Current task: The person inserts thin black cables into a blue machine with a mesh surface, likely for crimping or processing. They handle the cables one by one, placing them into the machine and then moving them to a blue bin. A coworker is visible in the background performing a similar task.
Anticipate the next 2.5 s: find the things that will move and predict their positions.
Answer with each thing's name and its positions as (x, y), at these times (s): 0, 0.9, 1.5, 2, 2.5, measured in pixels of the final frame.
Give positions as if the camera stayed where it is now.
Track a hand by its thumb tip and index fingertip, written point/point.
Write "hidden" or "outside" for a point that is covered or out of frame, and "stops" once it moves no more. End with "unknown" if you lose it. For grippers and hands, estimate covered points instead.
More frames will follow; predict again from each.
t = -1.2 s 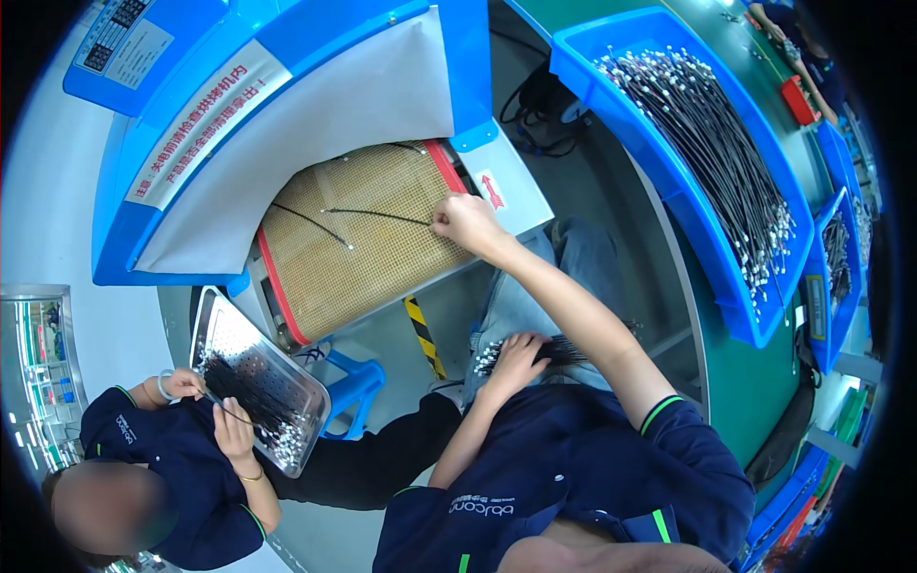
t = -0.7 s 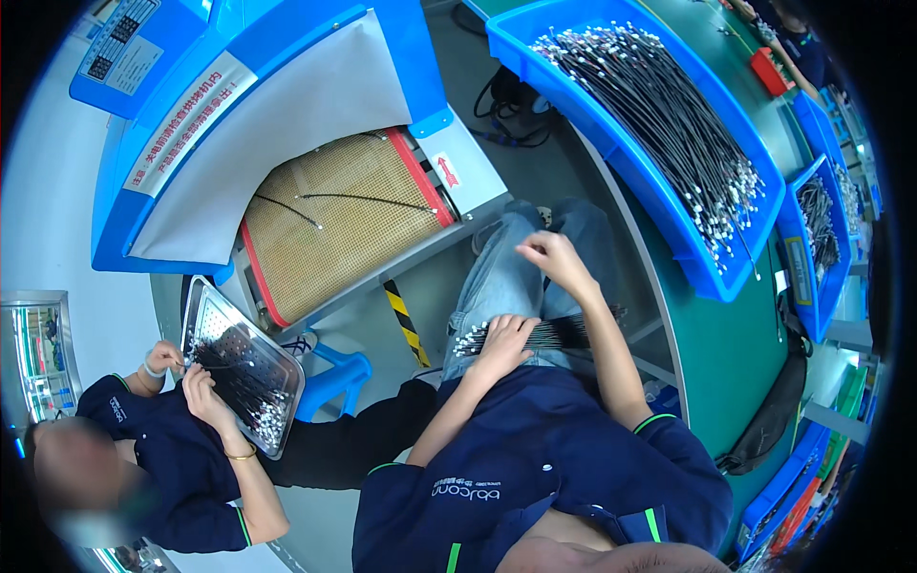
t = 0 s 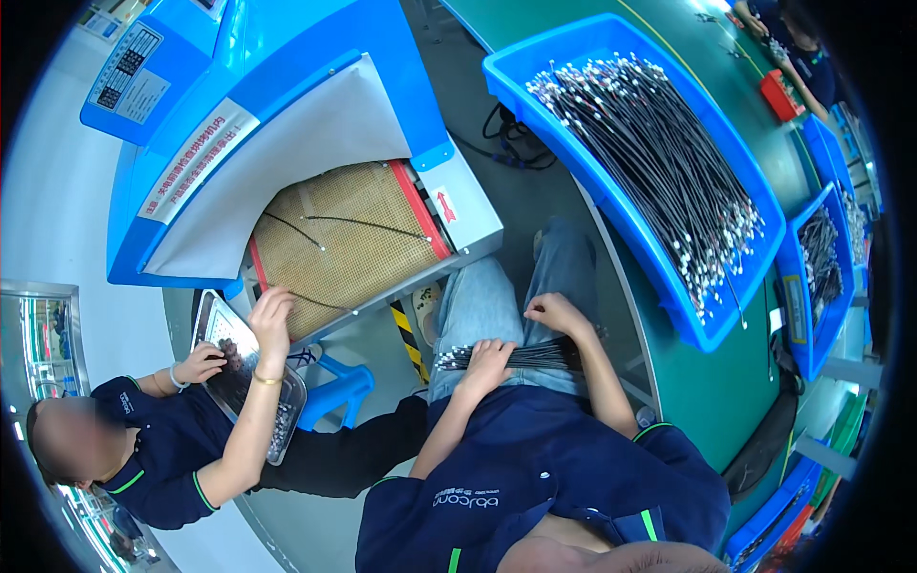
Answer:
thin black cable: hidden hidden (519, 334) (546, 318) (545, 310)
left hand: (510, 370)/(514, 345) (501, 364)/(499, 336) (465, 348)/(462, 330) (482, 338)/(476, 329) (480, 330)/(475, 325)
right hand: (526, 315)/(530, 312) (521, 346)/(522, 340) (534, 339)/(533, 335) (499, 333)/(498, 326) (509, 326)/(510, 319)

